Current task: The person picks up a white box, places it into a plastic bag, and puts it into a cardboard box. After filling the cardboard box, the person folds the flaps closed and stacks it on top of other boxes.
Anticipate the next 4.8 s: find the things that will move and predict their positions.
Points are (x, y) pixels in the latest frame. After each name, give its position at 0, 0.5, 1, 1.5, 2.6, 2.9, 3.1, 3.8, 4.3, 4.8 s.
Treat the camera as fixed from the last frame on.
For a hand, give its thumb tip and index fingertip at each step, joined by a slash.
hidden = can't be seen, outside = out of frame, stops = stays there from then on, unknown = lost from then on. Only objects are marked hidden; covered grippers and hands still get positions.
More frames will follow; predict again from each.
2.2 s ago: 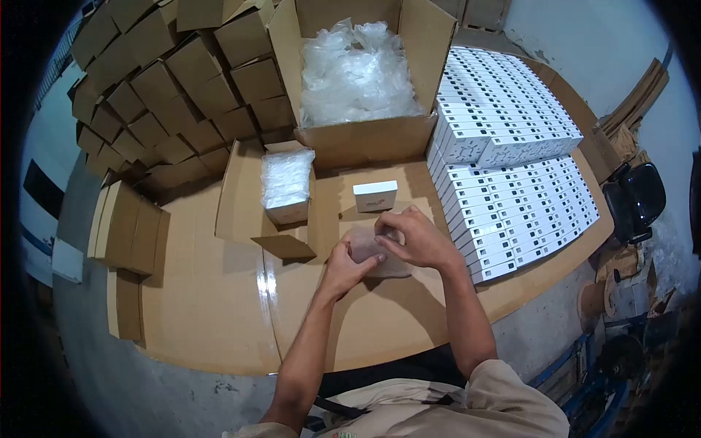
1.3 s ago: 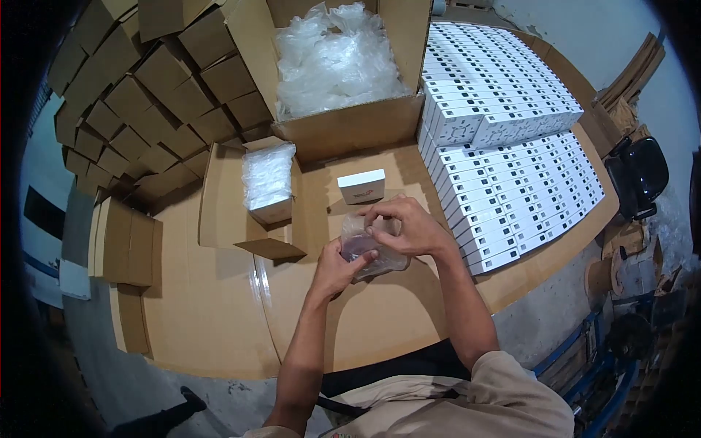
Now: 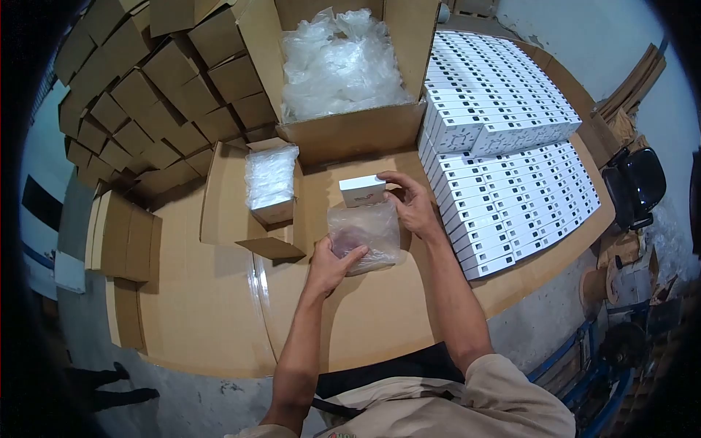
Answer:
white box with red logo: (363, 191) (377, 166) (371, 182) (375, 196) (356, 204) (358, 207) (359, 214) (365, 227) stops
clear plastic bag: (365, 235) (365, 233) (366, 237) (367, 241) (361, 241) (362, 240) (360, 232) (363, 222) (356, 217) (358, 218)
left hand: (365, 249)/(357, 237) (365, 247)/(357, 236) (366, 247)/(359, 238) (366, 248)/(359, 235) (342, 220)/(347, 217) (337, 219)/(346, 218) (330, 218)/(344, 217) (331, 217)/(342, 205) (319, 211)/(337, 200) (347, 218)/(348, 213)
right hand: (383, 197)/(379, 177) (396, 181)/(406, 169) (397, 185)/(404, 181) (399, 189)/(404, 180) (376, 222)/(378, 180) (373, 225)/(376, 181) (375, 224)/(375, 189) (380, 209)/(381, 203) (377, 203)/(379, 176) (373, 216)/(370, 209)

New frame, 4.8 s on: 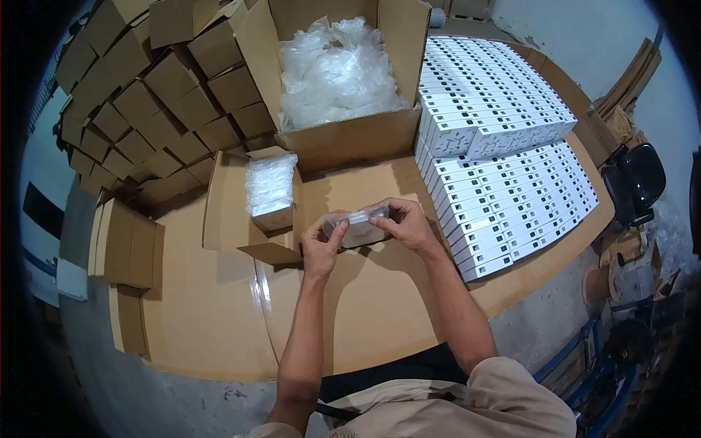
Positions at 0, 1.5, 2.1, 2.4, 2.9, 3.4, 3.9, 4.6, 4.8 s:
white box with red logo: (359, 228) (359, 228) (367, 221) (366, 225) (367, 227) (355, 209) (275, 201) (264, 216) (267, 220)
clear plastic bag: (356, 223) (353, 223) (360, 219) (362, 225) (362, 227) (344, 208) (270, 201) (258, 215) (261, 217)
left hand: (345, 223)/(346, 218) (341, 213)/(333, 211) (363, 229)/(363, 216) (354, 226)/(349, 213) (356, 232)/(338, 208) (359, 307)/(338, 275) (355, 311)/(338, 282) stops
right hand: (370, 221)/(367, 214) (371, 231)/(367, 210) (374, 225)/(374, 209) (377, 227)/(376, 211) (381, 228)/(376, 212) (373, 217)/(371, 198) (301, 206)/(297, 191) (285, 217)/(272, 208) (287, 219)/(274, 210)

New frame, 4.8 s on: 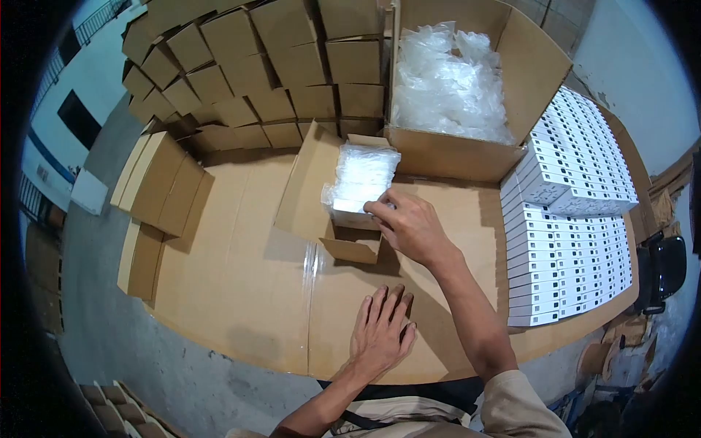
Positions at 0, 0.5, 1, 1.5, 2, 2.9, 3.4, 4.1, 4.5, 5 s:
white box with red logo: (582, 200) (582, 200) (582, 200) (582, 200) (582, 207) (575, 213) (581, 224) (474, 219) (454, 217) (450, 214)
left hand: (412, 327)/(408, 296) (413, 324)/(408, 295) (426, 306)/(416, 276) (439, 244)/(436, 217) (440, 244)/(436, 217) (442, 244)/(439, 218) (440, 243)/(436, 217) (434, 225)/(432, 212) (425, 218)/(426, 214) (431, 230)/(424, 211)
right hand: (380, 221)/(370, 207) (373, 218)/(374, 210) (400, 235)/(394, 204) (561, 237)/(574, 209) (581, 228)/(588, 205) (580, 222)/(587, 205) (582, 237)/(590, 219) (480, 233)/(487, 215) (467, 238)/(470, 221) (461, 232)/(472, 214)

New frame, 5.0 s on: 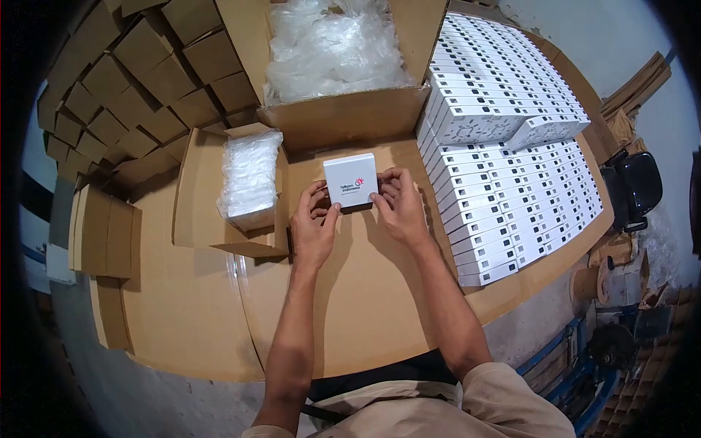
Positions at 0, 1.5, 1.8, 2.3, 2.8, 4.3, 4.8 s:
clear plastic bag: hidden hidden hidden hidden outside (346, 225) (344, 234)
left hand: (335, 204)/(324, 185) (317, 220)/(309, 185) (320, 125)/(319, 108) (299, 22)/(286, 25) outside (338, 212)/(335, 226) (314, 208)/(312, 221)
right hand: (372, 197)/(381, 175) (392, 196)/(389, 170) (395, 190)/(392, 169) (394, 188)/(391, 172) (394, 186)/(392, 171) (351, 240)/(365, 233) (380, 233)/(388, 223)

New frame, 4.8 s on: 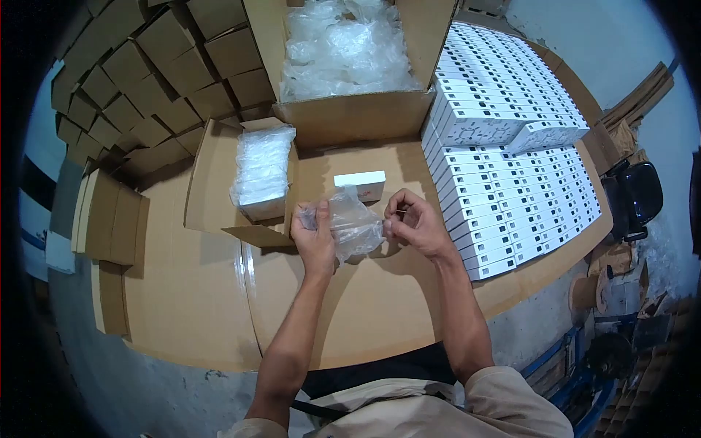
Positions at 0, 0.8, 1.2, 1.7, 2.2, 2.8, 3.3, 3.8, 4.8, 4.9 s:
clear plastic bag: (350, 224) (364, 231) (380, 212) (383, 212) (364, 229) (352, 227) (364, 216) (366, 227) stops
left hand: (323, 198)/(320, 212) (346, 209)/(331, 199) (359, 226)/(355, 206) (346, 219)/(347, 204) (330, 204)/(333, 209) (309, 202)/(313, 203) (336, 206)/(338, 213) (367, 224)/(359, 217) stops
right hand: (385, 224)/(393, 215) (382, 204)/(379, 211) (418, 188)/(408, 191) (422, 191)/(420, 189) (390, 202)/(396, 195) (377, 205)/(380, 214) (392, 198)/(392, 208) (398, 195)/(400, 195) (382, 210)/(385, 201) (381, 213)/(384, 205)

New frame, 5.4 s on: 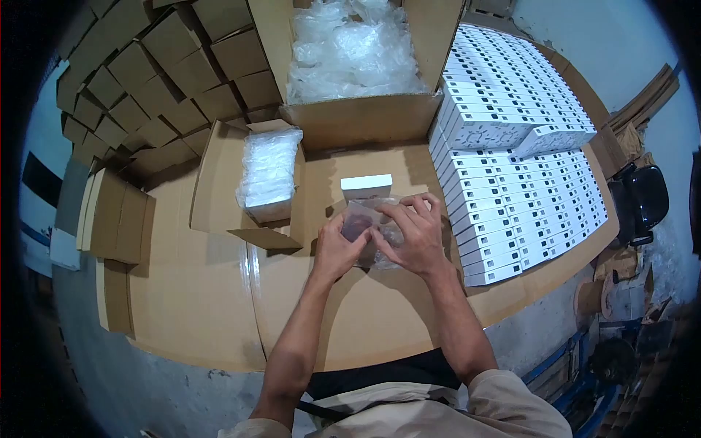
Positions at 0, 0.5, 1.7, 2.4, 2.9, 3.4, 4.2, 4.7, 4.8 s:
white box with red logo: (367, 188) (367, 188) (367, 187) (386, 156) (378, 172) (379, 185) (375, 191) (372, 195) (372, 196)
left hand: (371, 232)/(363, 217) (379, 245)/(373, 220) (372, 232)/(360, 216) (374, 235)/(362, 220) (374, 236)/(363, 218) (374, 238)/(358, 217) (374, 238)/(363, 216) (354, 211)/(361, 211) (350, 208)/(358, 208)
right hand: (381, 226)/(385, 218) (377, 237)/(376, 225) (387, 197)/(381, 173) (406, 175)/(418, 163) (404, 180)/(411, 168) (405, 183)/(412, 167) (398, 185)/(405, 169) (392, 183)/(397, 171) (389, 186)/(393, 170)

